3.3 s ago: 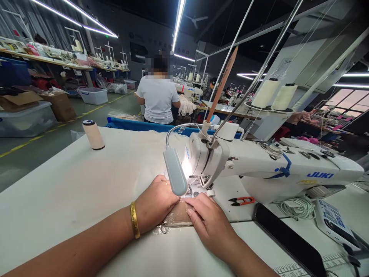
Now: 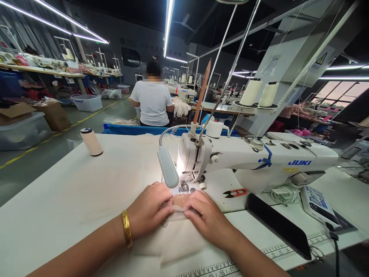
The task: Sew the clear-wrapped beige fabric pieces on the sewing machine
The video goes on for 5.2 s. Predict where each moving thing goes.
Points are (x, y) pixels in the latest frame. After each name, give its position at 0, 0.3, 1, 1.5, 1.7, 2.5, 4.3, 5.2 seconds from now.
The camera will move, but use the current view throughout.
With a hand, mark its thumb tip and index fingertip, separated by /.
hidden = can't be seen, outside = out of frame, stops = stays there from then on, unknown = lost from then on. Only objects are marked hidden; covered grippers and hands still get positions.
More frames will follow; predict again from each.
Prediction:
sheer beige fabric piece: (176, 231) (179, 225) (144, 230) (181, 233) (182, 233) (182, 214) (173, 212) (172, 212)
left hand: (172, 207)/(165, 210) (174, 197)/(159, 206) (123, 185)/(122, 177) (178, 226)/(162, 228) (179, 233)/(159, 238) (170, 197)/(155, 209) unknown
right hand: (187, 211)/(186, 215) (190, 202)/(185, 210) (183, 226)/(184, 237) (193, 213)/(196, 224) (195, 213)/(199, 221) (195, 192)/(198, 198) (195, 211)/(189, 206) (184, 233)/(186, 238)

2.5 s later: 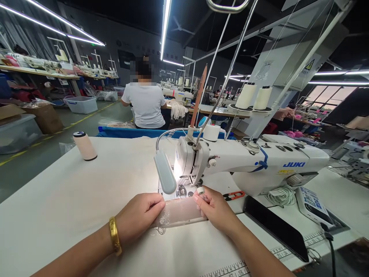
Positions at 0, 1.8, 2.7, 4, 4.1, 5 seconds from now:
sheer beige fabric piece: (180, 219) (171, 218) (170, 218) (170, 218) (170, 218) (173, 218)
right hand: (193, 196)/(196, 203) (194, 217)/(188, 211) (183, 240)/(184, 245) (179, 239)/(180, 245) (180, 238)/(182, 245) (185, 237)/(187, 244)

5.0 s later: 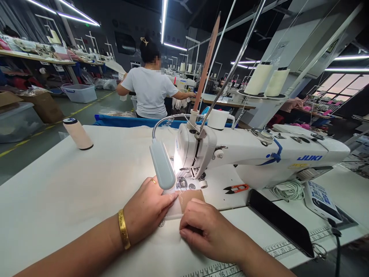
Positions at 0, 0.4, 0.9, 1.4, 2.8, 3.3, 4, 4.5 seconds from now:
sheer beige fabric piece: (172, 211) (172, 211) (174, 212) (174, 209) (174, 207) (174, 206) (175, 201) (175, 197)
left hand: (173, 196)/(178, 198) (172, 197)/(178, 197) (172, 199)/(176, 200) (170, 196)/(175, 192) (170, 198)/(174, 201) (170, 198)/(173, 204) (169, 198)/(168, 211) (170, 196)/(169, 208)
right hand: (184, 230)/(186, 238) (184, 232)/(185, 240) (187, 209)/(177, 209) (186, 206)/(182, 212) (186, 204)/(179, 208) (186, 206)/(183, 214) (186, 207)/(181, 215) (186, 203)/(175, 200)

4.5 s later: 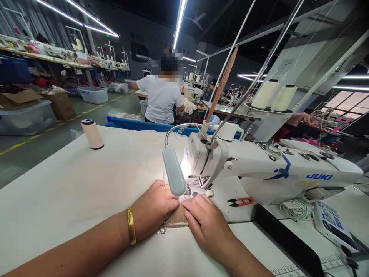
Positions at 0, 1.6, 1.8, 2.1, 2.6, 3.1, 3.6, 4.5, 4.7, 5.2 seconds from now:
sheer beige fabric piece: hidden hidden hidden (125, 220) (150, 255) (175, 248) (180, 234) (184, 222) (184, 223) (187, 222)
right hand: (190, 210)/(180, 206) (192, 211)/(184, 209) (190, 214)/(183, 213) (190, 212)/(183, 214) (179, 237)/(167, 223) (185, 224)/(177, 206) (192, 214)/(193, 219) (200, 197)/(202, 207) (201, 197)/(201, 207) (204, 202)/(205, 206)

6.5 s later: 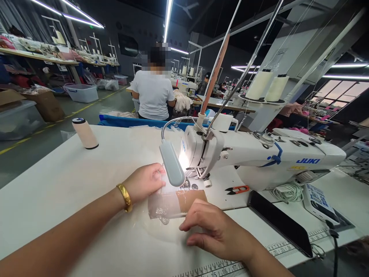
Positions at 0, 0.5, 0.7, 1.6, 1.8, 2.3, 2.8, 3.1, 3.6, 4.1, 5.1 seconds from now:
sheer beige fabric piece: (167, 205) (168, 205) (168, 206) (169, 207) (172, 209) (173, 210) (173, 210) (173, 210) (173, 211) (173, 210) (176, 208)
left hand: (167, 183)/(161, 180) (161, 187)/(163, 182) (165, 185)/(165, 187) (160, 185)/(163, 189) (167, 193)/(172, 197) (171, 198)/(174, 200) (171, 196)/(174, 203) (172, 197)/(175, 203) (172, 199)/(171, 206) (169, 192)/(168, 202) (175, 194)/(177, 194)
right hand: (187, 243)/(180, 235) (180, 238)/(182, 241) (183, 234)/(183, 240) (182, 236)/(183, 240) (181, 237)/(183, 241) (180, 238)/(182, 243) (180, 235)/(181, 239) (180, 235)/(180, 238) (179, 241)/(181, 244) (184, 216)/(177, 214) (186, 209)/(186, 216)

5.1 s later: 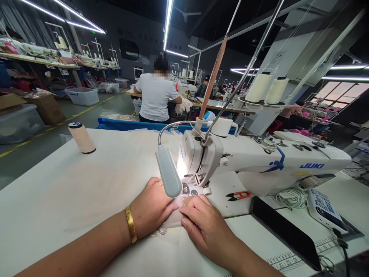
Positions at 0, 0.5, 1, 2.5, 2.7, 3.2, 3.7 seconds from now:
sheer beige fabric piece: (175, 216) (174, 216) (175, 217) (178, 207) stops
left hand: (173, 201)/(176, 200) (173, 201)/(177, 200) (173, 202)/(175, 205) (172, 203)/(172, 216) (170, 207)/(169, 222) (172, 204)/(170, 218) (167, 202)/(165, 217)
right hand: (185, 218)/(185, 225) (186, 219)/(186, 227) (186, 218)/(184, 224) (190, 212)/(181, 211) (189, 215)/(181, 218) (191, 214)/(183, 219) (191, 215)/(183, 222)

